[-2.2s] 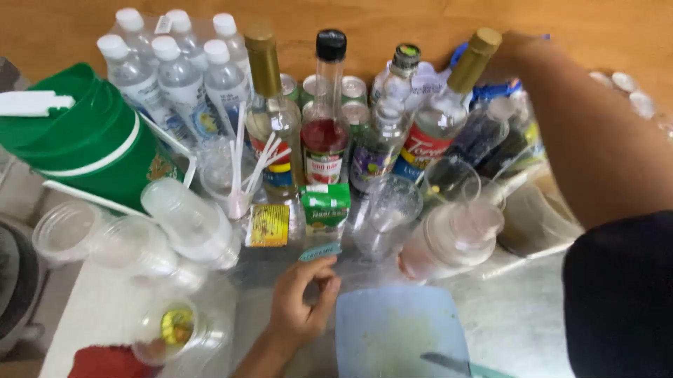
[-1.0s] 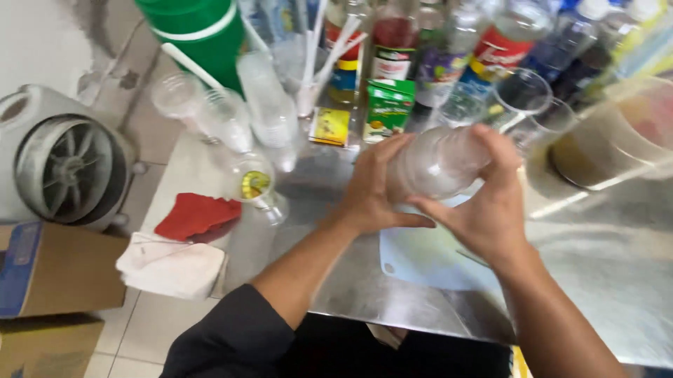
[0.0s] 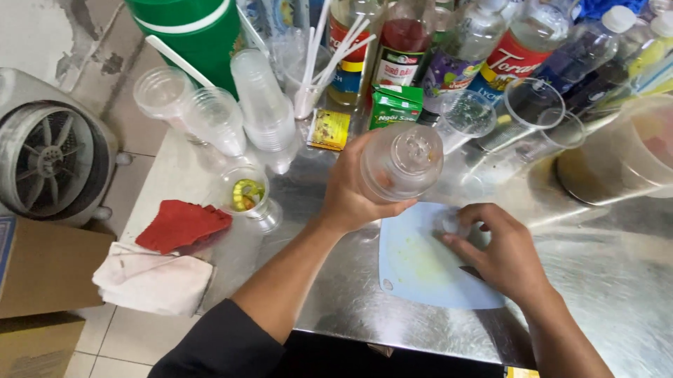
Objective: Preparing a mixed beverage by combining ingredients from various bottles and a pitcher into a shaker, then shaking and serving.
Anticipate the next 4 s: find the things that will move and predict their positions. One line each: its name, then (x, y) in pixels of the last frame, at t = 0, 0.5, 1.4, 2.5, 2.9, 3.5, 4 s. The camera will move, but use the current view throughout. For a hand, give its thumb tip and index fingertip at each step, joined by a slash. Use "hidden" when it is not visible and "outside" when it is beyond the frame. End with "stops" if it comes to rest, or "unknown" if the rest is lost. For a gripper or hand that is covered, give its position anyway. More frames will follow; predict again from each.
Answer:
clear shaker cup with measuring marks: (387, 173) (403, 193) (399, 183) (397, 174) (411, 167) (427, 160) (427, 162)
clear domed shaker strainer lid: (407, 158) (440, 194) (496, 226) (479, 215) stops
plastic pitcher of tea: (626, 155) (626, 155) (626, 155) (626, 155) (668, 153) outside (555, 120)
left hand: (415, 203)/(378, 133) (430, 229)/(417, 159) (415, 219)/(397, 139) (424, 212)/(388, 136) (422, 205)/(390, 139) (423, 195)/(399, 139) (420, 197)/(400, 139)
right hand: (448, 239)/(467, 226) (388, 223)/(445, 150) (484, 256)/(477, 195) (629, 179)/outside (617, 149)/outside (594, 190)/outside (505, 184)/(613, 87)

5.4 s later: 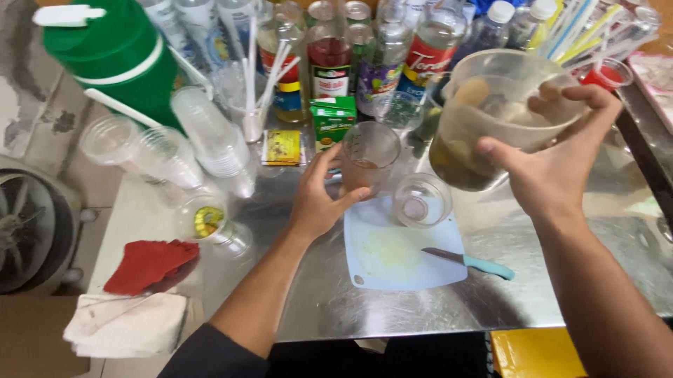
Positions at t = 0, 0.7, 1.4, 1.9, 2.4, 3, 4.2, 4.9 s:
clear shaker cup with measuring marks: (368, 160) (362, 159) (368, 158) (361, 170) (363, 170) (365, 163) (371, 157) (418, 153)
clear domed shaker strainer lid: (422, 200) (422, 200) (422, 198) (376, 135) (370, 141) (370, 138) (377, 145) (496, 128)
small clear shaker cap: (415, 208) (415, 208) (406, 162) (398, 118) (381, 117) (379, 123) (382, 129) (540, 120)
plastic pitcher of tea: (500, 118) (562, 123) stops
left hand: (367, 190)/(340, 144) (367, 191)/(336, 145) (370, 189)/(339, 141) (365, 191)/(342, 142) (366, 191)/(344, 143) (393, 185)/(346, 116) (403, 181)/(372, 116) (385, 197)/(339, 129)
right hand: (487, 137)/(572, 93) (547, 127)/(629, 112) (410, 227)/(436, 161) (372, 158)/(373, 99) (369, 130)/(363, 112) (370, 137)/(358, 117) (361, 155)/(373, 106) (455, 143)/(526, 107)

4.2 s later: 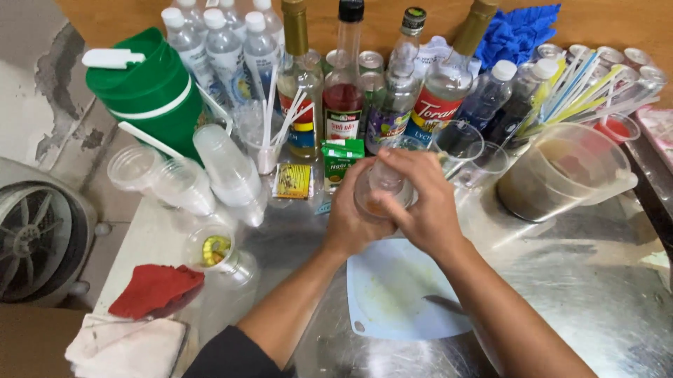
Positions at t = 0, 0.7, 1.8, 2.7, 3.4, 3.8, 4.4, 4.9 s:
clear shaker cup with measuring marks: (376, 200) (423, 198) (470, 260) (383, 275) (418, 291) (401, 223) (371, 211) (368, 206)
clear domed shaker strainer lid: (383, 189) (496, 179) (554, 258) (466, 273) (507, 287) (420, 192) (381, 187) (382, 189)
small clear shaker cap: (388, 175) (541, 176) (587, 261) (500, 277) (547, 292) (442, 176) (384, 144) (462, 226)
left hand: (408, 224)/(380, 160) (389, 240)/(348, 172) (471, 336)/(416, 266) (403, 318)/(335, 292) (421, 350)/(368, 292) (418, 247)/(383, 175) (385, 236)/(360, 175) (386, 235)/(355, 176)
right hand: (367, 198)/(380, 154) (458, 192)/(528, 162) (491, 256)/(512, 244) (488, 275)/(498, 278) (526, 288)/(536, 269) (425, 194)/(426, 146) (372, 169)/(369, 138) (450, 233)/(466, 201)

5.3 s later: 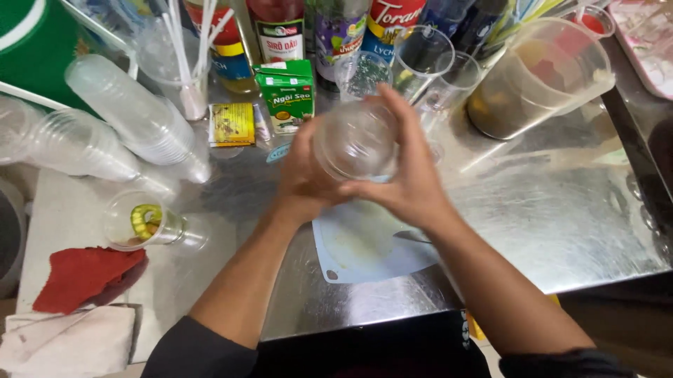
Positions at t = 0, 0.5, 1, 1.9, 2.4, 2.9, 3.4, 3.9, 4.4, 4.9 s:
clear shaker cup with measuring marks: (345, 152) (343, 162) (348, 168) (328, 152) (332, 158) (411, 192) (552, 212) (531, 217) stops
clear domed shaker strainer lid: (357, 139) (354, 129) (370, 121) (443, 146) (422, 142) (446, 143) stops
yellow ice box lid: (505, 323) (505, 323) (505, 323) (505, 323) (505, 323) (505, 323) (505, 323) (505, 323) (505, 323) (625, 314)
left hand: (367, 185)/(324, 114) (360, 204)/(337, 123) (355, 211)/(347, 131) (357, 194)/(322, 121) (362, 189)/(321, 123) (391, 240)/(366, 149) (391, 220)/(372, 156) (532, 328)/(530, 278) (562, 355)/(560, 346) (537, 330)/(516, 303)
right hand: (338, 189)/(386, 86) (335, 185)/(330, 94) (362, 175)/(353, 68) (438, 174)/(417, 128) (419, 176)/(422, 108) (387, 231)/(466, 153) (537, 236)/(642, 196) (603, 331)/(610, 328) (487, 325)/(484, 337) (508, 333)/(499, 330)

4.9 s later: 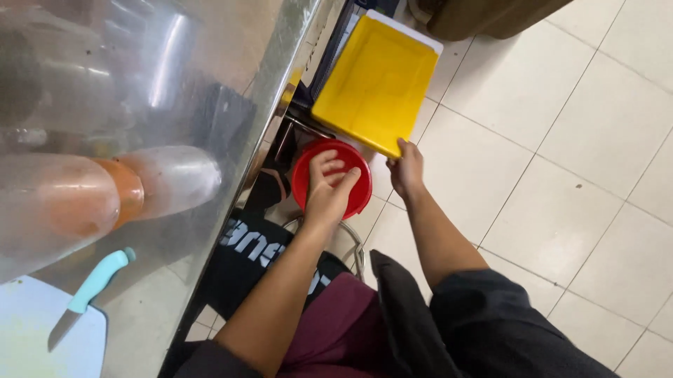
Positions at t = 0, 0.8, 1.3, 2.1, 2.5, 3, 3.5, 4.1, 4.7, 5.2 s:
yellow ice box lid: (375, 86) (340, 95) (327, 95) (323, 133) (292, 141) (307, 137) (310, 137) (309, 123) (301, 166) (284, 194)
white foam ice box: (412, 35) (385, 83) (385, 82) (404, 159) (354, 195) (365, 201) stops
small clear plastic scoop cup: hidden hidden hidden hidden hidden hidden hidden (338, 211) (110, 146) outside
left hand: (358, 169)/(332, 154) (326, 177)/(314, 149) (322, 180)/(304, 154) (297, 207)/(287, 183) (281, 218)/(271, 190) (289, 203)/(280, 183) (297, 201)/(287, 195) (293, 203)/(285, 199) (292, 203)/(283, 183) (266, 254)/(268, 219)
right hand: (398, 139)/(393, 141) (386, 150)/(400, 152) (395, 141)/(399, 144) (424, 233)/(440, 217) (347, 257)/(368, 251) (334, 188)/(353, 172) (345, 211)/(344, 186) (335, 212)/(332, 196) (71, 112)/(66, 94) unknown

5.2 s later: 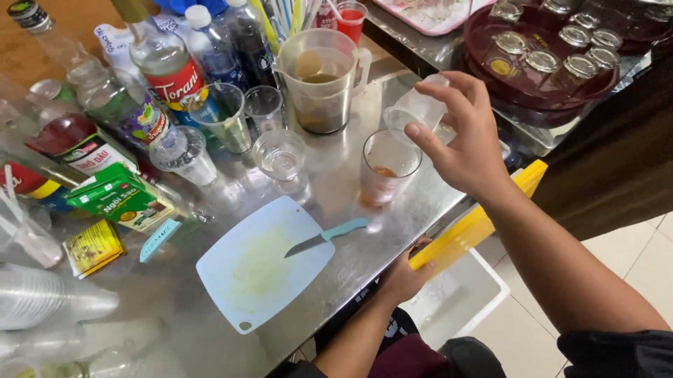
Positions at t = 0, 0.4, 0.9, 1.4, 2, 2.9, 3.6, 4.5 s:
yellow ice box lid: (478, 223) (473, 233) (454, 225) (477, 216) (461, 245) (447, 288) (513, 249) (498, 235)
white foam ice box: (457, 296) (457, 296) (457, 296) (457, 296) (457, 296) (440, 303) (506, 262) (493, 246)
small clear plastic scoop cup: (417, 107) (416, 114) (509, 173) hidden hidden hidden hidden hidden
left hand: (430, 265)/(432, 248) (434, 260)/(422, 241) (425, 255)/(412, 256) (435, 252)/(418, 236) (410, 243)/(403, 239) (389, 290)/(381, 265) (458, 267)/(451, 244) (443, 250)/(443, 231)
right hand: (408, 126)/(417, 90) (414, 120)/(422, 89) (538, 169)/(504, 159) (471, 276)/(475, 272) (452, 319)/(471, 306) (437, 335)/(448, 347) (507, 300)/(522, 305) (499, 279)/(509, 282)

